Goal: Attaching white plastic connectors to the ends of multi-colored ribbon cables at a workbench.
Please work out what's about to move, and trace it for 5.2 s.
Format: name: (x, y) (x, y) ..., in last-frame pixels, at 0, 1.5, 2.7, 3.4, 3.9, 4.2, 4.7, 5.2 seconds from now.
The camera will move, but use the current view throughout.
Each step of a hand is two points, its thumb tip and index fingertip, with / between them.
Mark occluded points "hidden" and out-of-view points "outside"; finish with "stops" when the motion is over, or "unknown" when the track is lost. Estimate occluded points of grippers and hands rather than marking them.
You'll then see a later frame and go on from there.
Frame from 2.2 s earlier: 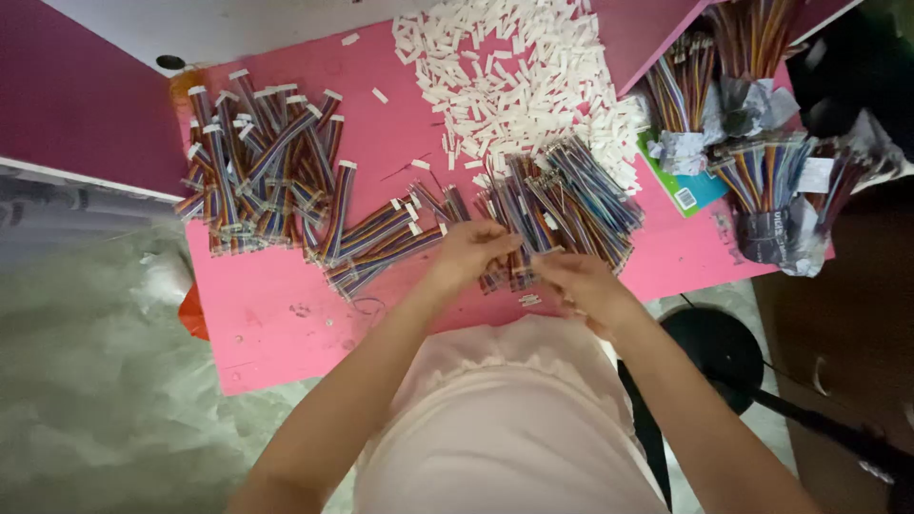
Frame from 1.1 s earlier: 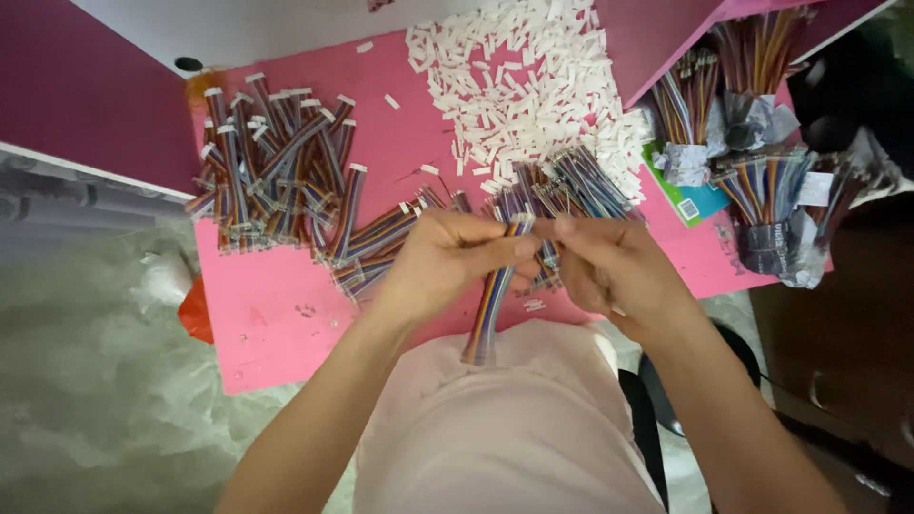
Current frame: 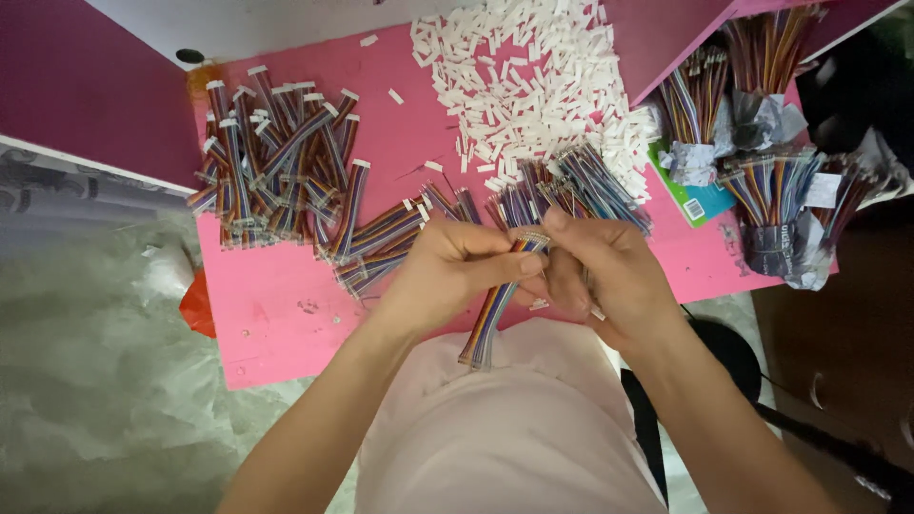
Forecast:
multi-colored ribbon cable: (498, 297) (474, 318) (479, 322) (457, 321) (453, 324) (450, 323) stops
white plastic connector: hidden (536, 260) (534, 287) (544, 292) (543, 296) (542, 295) (535, 284) (531, 280)
handful of white connectors: (597, 311) (572, 288) (581, 321) (600, 315) (602, 322) (598, 321) (589, 277) (578, 274)
left hand: (530, 261)/(537, 268) (509, 287)/(520, 294) (523, 301)/(536, 303) (524, 306)/(522, 319) (524, 307)/(520, 320) (525, 306)/(523, 319) (519, 300)/(518, 314) (524, 305)/(521, 315)
right hand: (563, 213)/(576, 283) (550, 243)/(531, 247) (545, 295)/(519, 289) (561, 291)/(538, 277) (558, 289)/(534, 285) (558, 290)/(533, 286) (542, 283)/(530, 275) (536, 280)/(528, 275)

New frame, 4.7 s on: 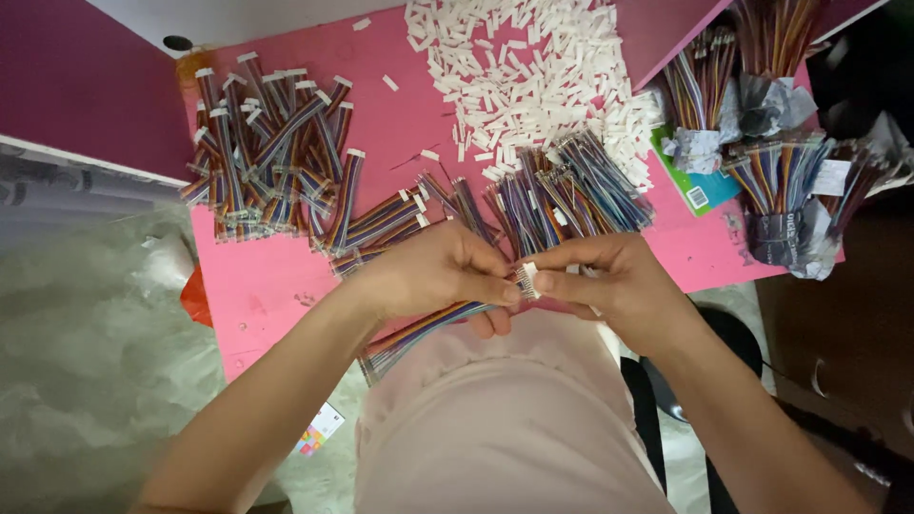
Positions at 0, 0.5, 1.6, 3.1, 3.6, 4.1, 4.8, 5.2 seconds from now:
multi-colored ribbon cable: (438, 321) (442, 324) (492, 289) (497, 280) (486, 270) (372, 233) (367, 227) (367, 227)
white plastic connector: (531, 278) (527, 274) (515, 275) (518, 270) (526, 263) (427, 202) (403, 190) (403, 190)
handful of white connectors: (587, 271) (576, 268) (565, 267) (567, 268) (574, 282) (613, 254) (599, 284) (593, 299)
left hand: (514, 296)/(514, 309) (520, 301)/(517, 311) (493, 286)/(486, 293) (503, 283)/(482, 291) (501, 281)/(477, 294) (428, 222)/(419, 216) (529, 274)/(531, 261) (513, 260)/(516, 263)
right hand: (539, 277)/(527, 269) (533, 275)/(525, 269) (520, 278)/(516, 265) (525, 277)/(519, 265) (533, 262)/(526, 255) (605, 206)/(587, 211) (575, 265)/(585, 272) (567, 257)/(570, 267)

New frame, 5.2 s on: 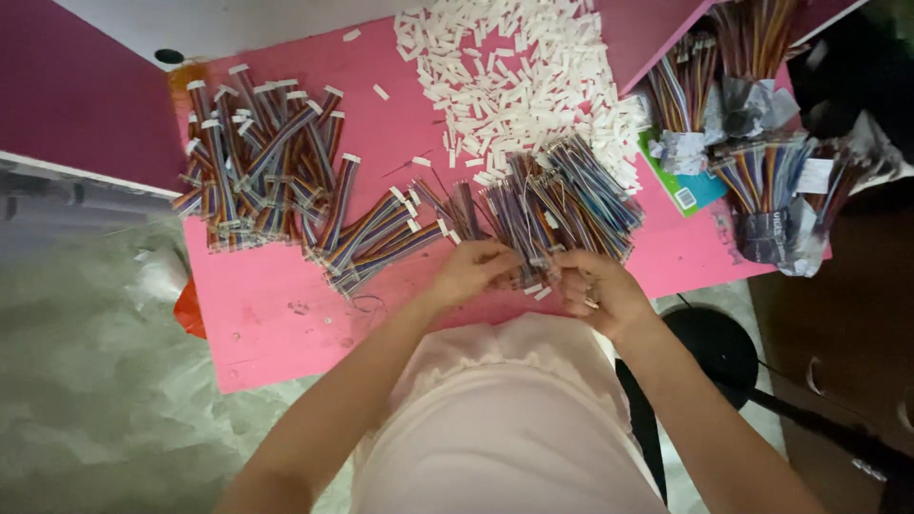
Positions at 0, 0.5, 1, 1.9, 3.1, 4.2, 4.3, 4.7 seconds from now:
multi-colored ribbon cable: (526, 218) (526, 202) (501, 204) (506, 295) (485, 285) (470, 305) (477, 309) (460, 303)
white plastic connector: hidden hidden hidden hidden hidden (544, 259) (543, 268) (521, 253)
handful of white connectors: (591, 298) (598, 318) (598, 311) (598, 293) (578, 288) (581, 279) (571, 285) (570, 285)
left hand: (511, 261)/(514, 264) (542, 249)/(538, 259) (517, 206)/(529, 215) (539, 250)/(545, 259) (523, 246)/(537, 252) (513, 267)/(524, 275) (521, 280)/(534, 285) (503, 264)/(514, 272)
right hand: (564, 256)/(567, 267) (556, 269)/(553, 287) (538, 283)/(531, 296) (566, 208)/(538, 227) (561, 215)/(531, 232) (561, 238)/(555, 236) (550, 243)/(546, 247) (549, 258)/(533, 236)

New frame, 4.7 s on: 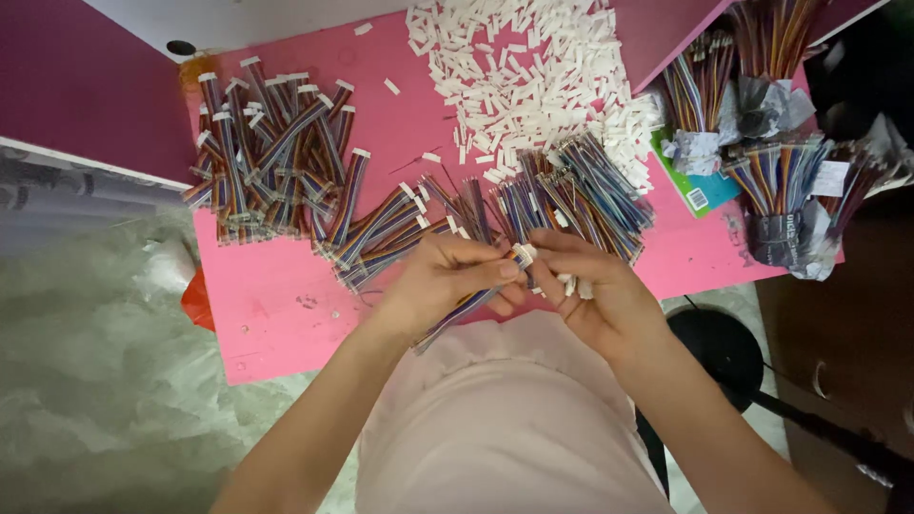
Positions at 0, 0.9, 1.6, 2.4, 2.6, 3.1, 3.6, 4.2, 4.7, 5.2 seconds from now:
multi-colored ribbon cable: (466, 303) (472, 313) (467, 316) (456, 320) (456, 319) (453, 320) (449, 320) (447, 317) (447, 316) (465, 313)
white plastic connector: (527, 253) (532, 269) (517, 268) (537, 282) stops
handful of white connectors: (576, 286) (578, 299) (570, 299) (600, 302) (604, 302) (605, 304) (607, 308) (602, 305) (600, 303) (591, 308)
left hand: (510, 265)/(521, 272) (518, 287)/(529, 294) (515, 291)/(527, 293) (517, 300)/(519, 313) (516, 298)/(520, 311) (512, 301)/(518, 311) (515, 303)/(515, 315) (512, 299)/(512, 309) (513, 297)/(513, 311) (525, 285)/(529, 290)
right hand: (555, 259)/(539, 236) (553, 266)/(531, 246) (543, 272)/(520, 260) (549, 279)/(538, 274) (552, 282)/(534, 274) (556, 285)/(539, 276) (552, 285)/(537, 280) (552, 284)/(537, 275) (551, 286)/(537, 274) (541, 262)/(526, 268)

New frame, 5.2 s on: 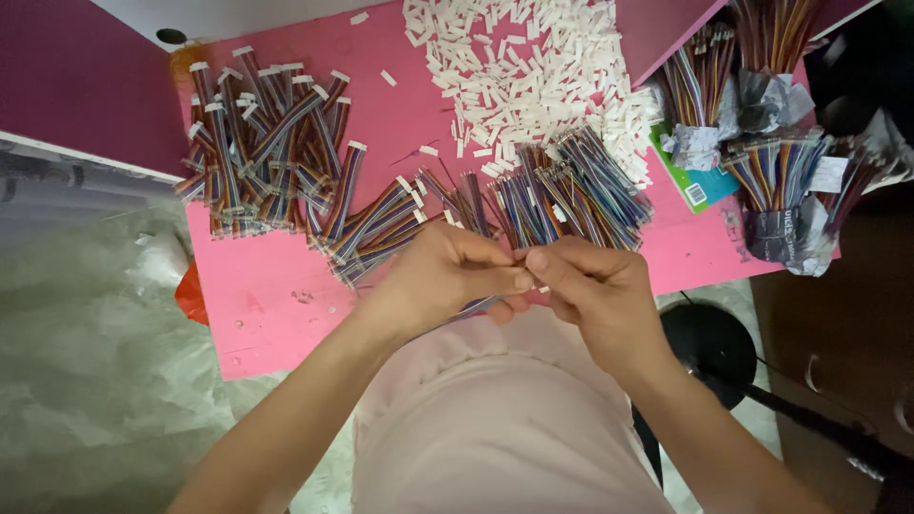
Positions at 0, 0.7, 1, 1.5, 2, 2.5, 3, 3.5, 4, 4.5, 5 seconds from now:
multi-colored ribbon cable: (464, 308) (466, 312) (471, 308) (455, 316) (450, 314) (444, 308) (449, 316) (462, 312) (466, 307) (448, 314) (447, 320)
handful of white connectors: (591, 304) (578, 311) (590, 311) (610, 312) (616, 313) (604, 277) (589, 273) (591, 265) (583, 273) (596, 311) (599, 312)
left hand: (525, 281)/(529, 285) (521, 277)/(524, 292) (520, 272)/(530, 282) (521, 292)/(525, 303) (525, 299)/(518, 311) (521, 293)/(516, 303) (521, 295)/(520, 308) (525, 275)/(531, 293) (519, 275)/(514, 298) (499, 279)/(502, 286) (496, 278)/(502, 284)
right hand: (540, 257)/(525, 263) (554, 254)/(534, 267) (551, 264)/(535, 244) (561, 280)/(542, 272) (559, 281)/(538, 270) (550, 280)/(539, 271) (544, 279)/(535, 273) (546, 263)/(537, 260) (540, 272)/(530, 267) stops

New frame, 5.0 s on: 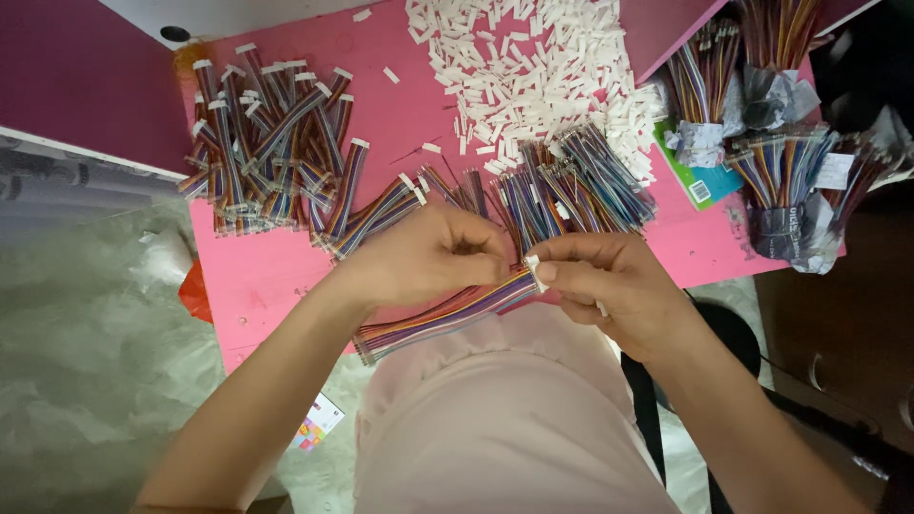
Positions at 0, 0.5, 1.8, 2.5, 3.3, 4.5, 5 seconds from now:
multi-colored ribbon cable: (448, 316) (448, 323) (494, 264) (484, 263) (373, 251) stops
multi-colored ribbon cable: hidden hidden hidden hidden (543, 208) (522, 188) (515, 174)
white plastic connector: (537, 273) (538, 278) (532, 253) (516, 255) (399, 208) stops
handful of white connectors: (601, 307) (602, 310) (576, 259) (561, 263) hidden (588, 287) (584, 262)
left hand: (497, 274)/(503, 279) (494, 293)/(484, 291) (510, 259)/(503, 265) (498, 275)/(475, 283) (475, 263)/(479, 253) (529, 223)/(533, 234) (541, 226)/(547, 232)
right hand: (547, 270)/(530, 266) (548, 276)/(532, 272) (543, 254)/(534, 250) (526, 258)/(518, 251) (544, 276)/(553, 269) (568, 235)/(581, 281) (535, 262)/(535, 269)

